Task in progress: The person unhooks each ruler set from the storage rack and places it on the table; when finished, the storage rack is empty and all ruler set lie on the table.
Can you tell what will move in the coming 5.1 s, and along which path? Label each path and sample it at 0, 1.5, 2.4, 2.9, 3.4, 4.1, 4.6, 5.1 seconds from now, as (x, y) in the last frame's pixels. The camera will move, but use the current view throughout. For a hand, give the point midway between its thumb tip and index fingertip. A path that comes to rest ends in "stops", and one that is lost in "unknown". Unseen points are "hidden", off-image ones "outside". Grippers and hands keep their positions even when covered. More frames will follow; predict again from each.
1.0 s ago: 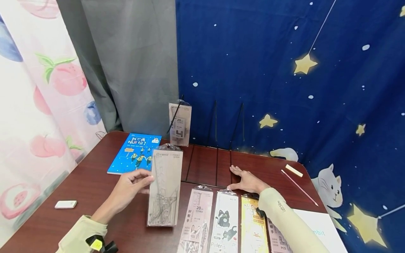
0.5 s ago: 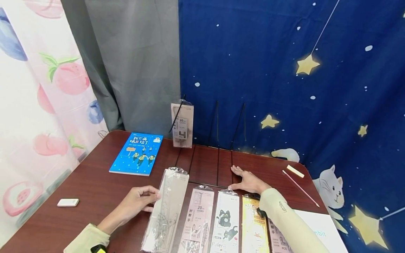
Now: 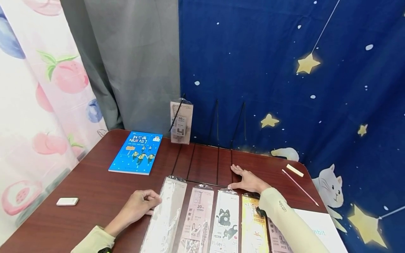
beige ruler set packet marked 4: (181, 123) (181, 123) (181, 123) (181, 127) (180, 138) (174, 155) (169, 169) (146, 199)
left hand: (158, 202) (166, 153) (171, 116) (168, 120) (167, 129) (160, 147) (154, 158) (137, 179)

